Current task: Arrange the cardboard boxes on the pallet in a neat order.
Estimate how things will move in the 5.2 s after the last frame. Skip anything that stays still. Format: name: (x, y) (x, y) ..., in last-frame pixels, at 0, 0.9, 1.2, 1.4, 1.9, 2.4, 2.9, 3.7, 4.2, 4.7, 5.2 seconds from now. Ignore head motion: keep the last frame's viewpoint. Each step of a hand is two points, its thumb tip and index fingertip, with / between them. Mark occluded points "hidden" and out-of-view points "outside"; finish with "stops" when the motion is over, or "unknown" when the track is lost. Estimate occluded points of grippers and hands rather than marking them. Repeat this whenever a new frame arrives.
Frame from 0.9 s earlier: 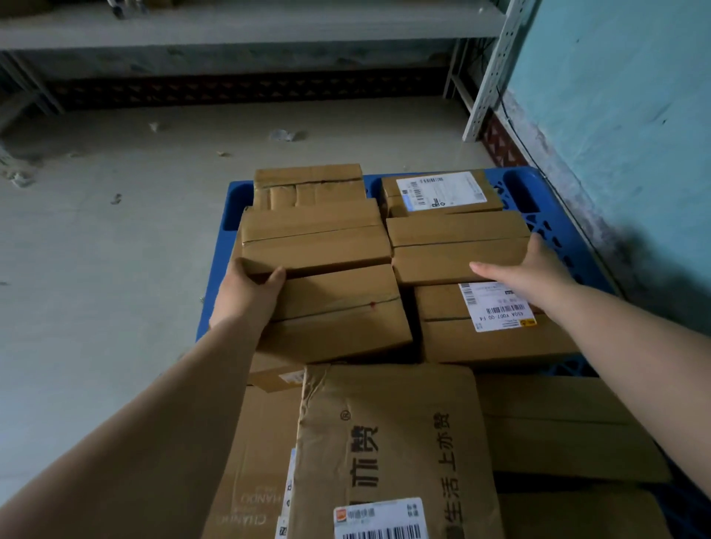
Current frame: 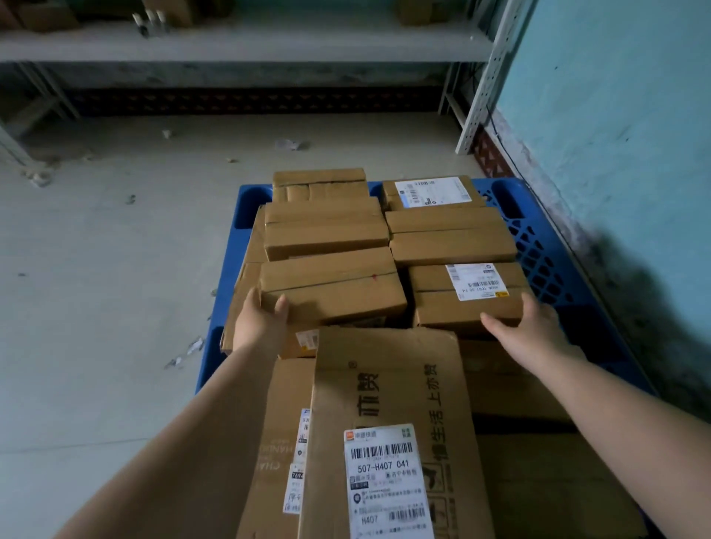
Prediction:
small creased brown box: (320, 186) (320, 186) (320, 186) (320, 186) (320, 186) (320, 186) (320, 186) (320, 186) (320, 189) (335, 193) (336, 192)
left hand: (282, 294)/(260, 286) outside unknown
right hand: (483, 313)/(527, 288) (457, 73)/(496, 74) unknown

